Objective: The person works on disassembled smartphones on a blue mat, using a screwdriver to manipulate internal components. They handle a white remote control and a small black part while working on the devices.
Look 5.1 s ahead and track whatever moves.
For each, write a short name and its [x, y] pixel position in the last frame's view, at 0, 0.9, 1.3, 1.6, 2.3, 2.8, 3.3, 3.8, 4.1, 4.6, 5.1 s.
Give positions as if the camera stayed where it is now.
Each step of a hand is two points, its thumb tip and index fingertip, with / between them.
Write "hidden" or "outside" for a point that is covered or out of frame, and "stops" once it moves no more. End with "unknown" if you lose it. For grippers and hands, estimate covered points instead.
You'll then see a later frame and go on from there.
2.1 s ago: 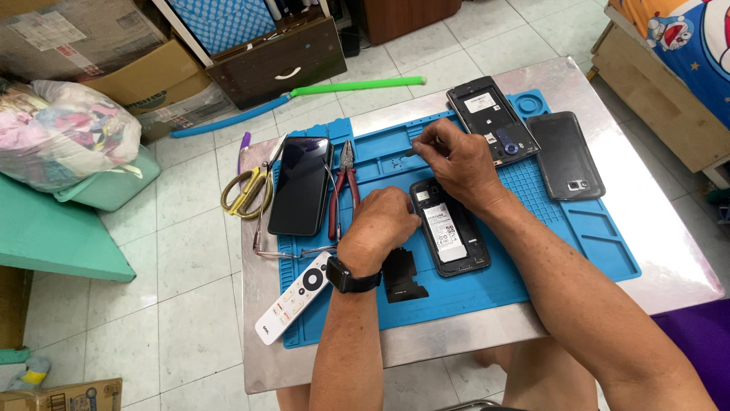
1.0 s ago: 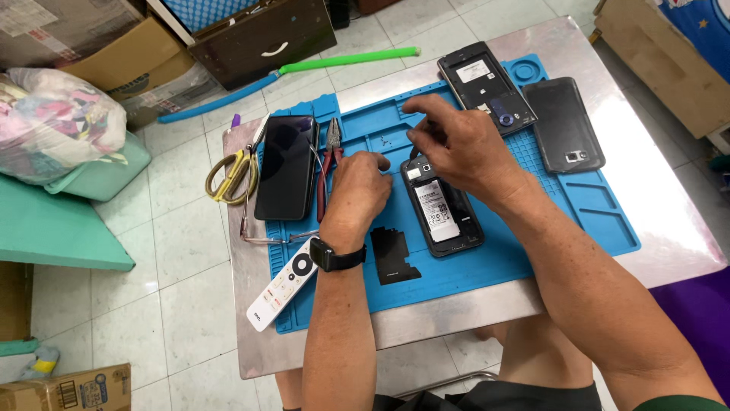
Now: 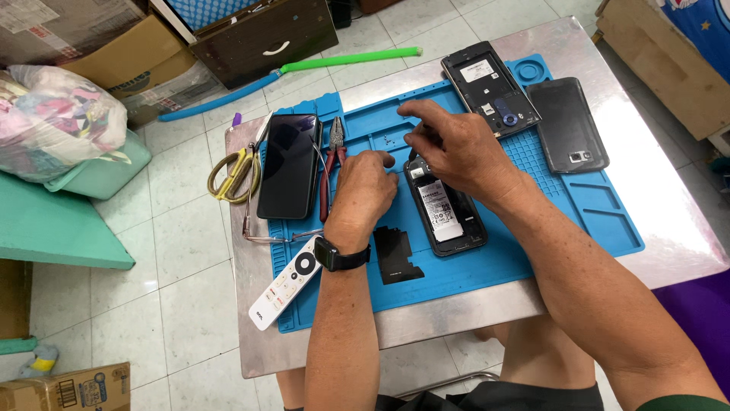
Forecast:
left hand: [393, 173]/[389, 159] [398, 165]/[396, 171] stops
right hand: [412, 134]/[399, 112] [416, 133]/[401, 112] [420, 132]/[403, 111] [422, 132]/[404, 111] [423, 131]/[404, 110] [421, 132]/[404, 111] [420, 135]/[400, 114] [416, 140]/[393, 123] [415, 140]/[399, 133] [416, 144]/[411, 144] [418, 143]/[412, 145]

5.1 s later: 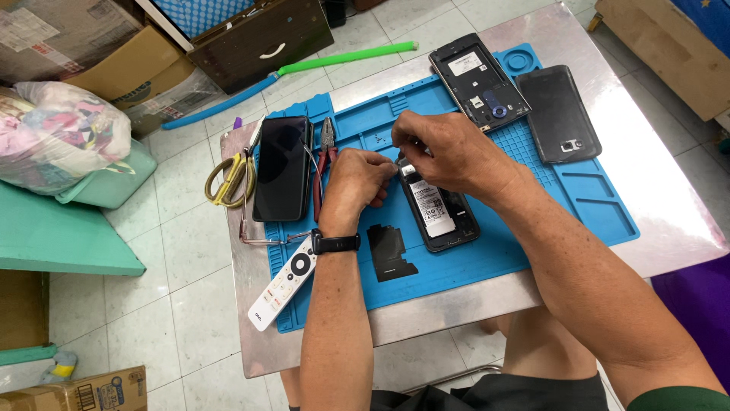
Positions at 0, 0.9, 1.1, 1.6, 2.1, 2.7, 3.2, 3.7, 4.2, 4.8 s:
gold precision screwdriver: [403, 152] [412, 127] [421, 112] [431, 101] [435, 91] [423, 98] [424, 101] [427, 95] [407, 141] [405, 146]
left hand: [391, 170]/[391, 165] [400, 158]/[390, 144] [399, 144]/[392, 134] [394, 129]/[394, 123] [379, 119]/[386, 115] [367, 117]/[377, 114] [370, 119]/[379, 118] [369, 117]/[381, 114] [343, 121]/[359, 128] [339, 120]/[351, 118]
right hand: [405, 141]/[398, 143] [410, 114]/[407, 112] [423, 96]/[424, 89] [437, 83]/[441, 74] [441, 77]/[447, 62] [433, 78]/[442, 69] [423, 89]/[428, 71] [424, 86]/[433, 59] [408, 130]/[396, 108] [407, 133]/[389, 119]

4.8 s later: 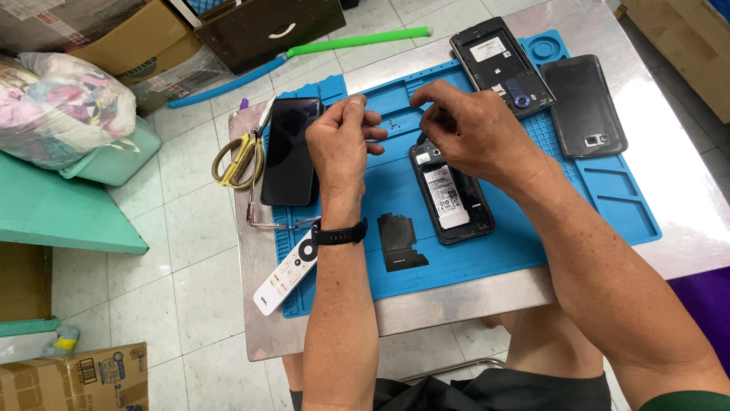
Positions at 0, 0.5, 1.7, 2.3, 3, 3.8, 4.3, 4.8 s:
gold precision screwdriver: [425, 132] [425, 133] [414, 124] [414, 126] [426, 121] [423, 124] [421, 125] [419, 104]
left hand: [358, 101]/[370, 100] [359, 101]/[370, 98] [362, 102]/[374, 101] [355, 100]/[371, 101] [343, 96]/[355, 92] [335, 103]/[347, 101] [373, 125]/[374, 119] [372, 123]/[372, 117]
right hand: [429, 119]/[411, 102] [427, 121]/[410, 104] [403, 121]/[390, 96] [401, 130]/[381, 87] [413, 123]/[402, 81] [403, 127]/[379, 93] [414, 119]/[394, 95] [409, 97]/[421, 97]

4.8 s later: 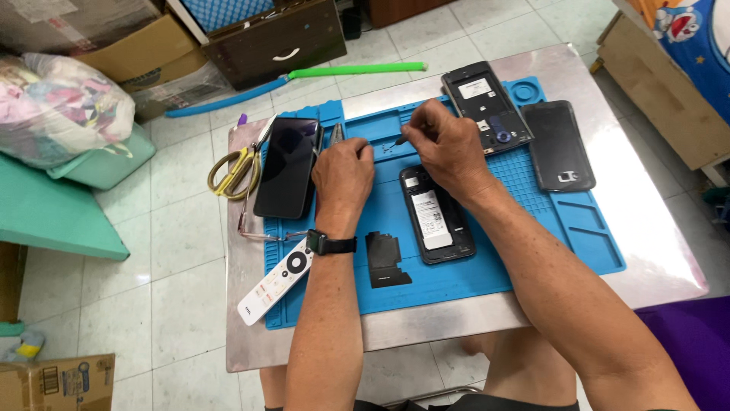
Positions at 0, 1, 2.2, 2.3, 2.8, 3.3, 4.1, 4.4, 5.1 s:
gold precision screwdriver: [411, 134] [443, 116] [429, 122] [428, 122] [425, 122] [424, 125] [422, 121] [424, 122] [438, 160]
left hand: [366, 147]/[367, 142] [382, 129]/[396, 140] [374, 123]/[383, 127] [372, 124]/[381, 128] [371, 124]/[382, 126] [368, 124]/[378, 123] [370, 124]/[379, 124] [366, 119]/[381, 123] [313, 122]/[336, 121]
right hand: [402, 127]/[413, 128] [447, 99]/[460, 100] [434, 104]/[447, 94] [434, 107]/[447, 97] [433, 107]/[445, 107] [432, 111]/[440, 112] [418, 119]/[433, 105] [423, 119]/[438, 102] [433, 165]/[421, 128]

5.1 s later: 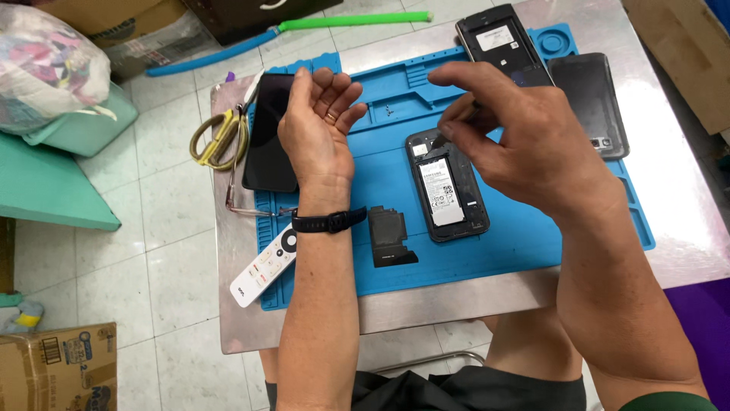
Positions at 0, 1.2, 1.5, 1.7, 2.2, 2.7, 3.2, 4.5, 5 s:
gold precision screwdriver: [455, 120] [421, 136] [419, 135] [421, 125] [424, 124] [431, 118] [419, 124] [437, 83] [413, 98]
left hand: [303, 72]/[331, 71] [311, 71]/[339, 72] [313, 71]/[341, 72] [312, 71]/[340, 71] [313, 69]/[340, 72] [318, 65]/[343, 73] [314, 69]/[337, 75] [295, 66]/[319, 71] [292, 63]/[317, 64]
right hand: [448, 126]/[437, 78] [419, 137]/[394, 100] [414, 133]/[395, 98] [399, 135]/[402, 98] [406, 130]/[395, 90] [413, 130]/[398, 85] [412, 129]/[390, 93] [435, 72]/[428, 55] [417, 88]/[406, 75]

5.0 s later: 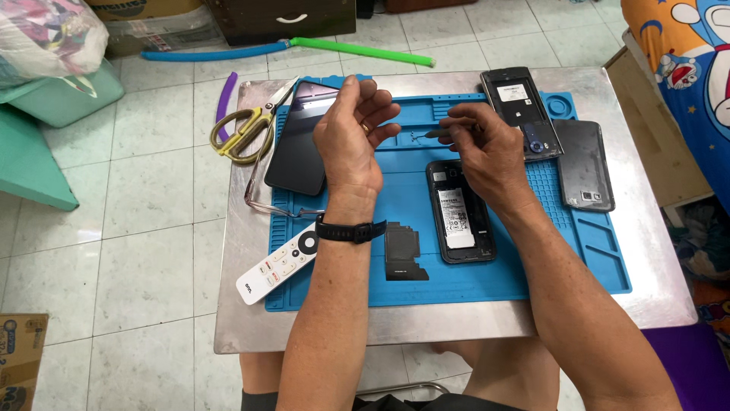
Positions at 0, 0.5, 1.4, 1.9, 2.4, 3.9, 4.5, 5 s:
gold precision screwdriver: [449, 132] [481, 114] [474, 128] [477, 125] [477, 125] [482, 121] stops
left hand: [353, 80]/[373, 86] [396, 108]/[400, 109] [400, 120]/[406, 115] [419, 137]/[417, 120] [416, 135]/[409, 153] [434, 126]/[433, 125] [425, 118]/[428, 117] [434, 113]/[436, 122]
right hand: [454, 125]/[447, 112] [497, 107]/[495, 88] [486, 119]/[481, 100] [487, 118]/[483, 99] [492, 116]/[486, 96] [496, 115]/[497, 94] [506, 108]/[507, 89] [501, 109]/[502, 89]

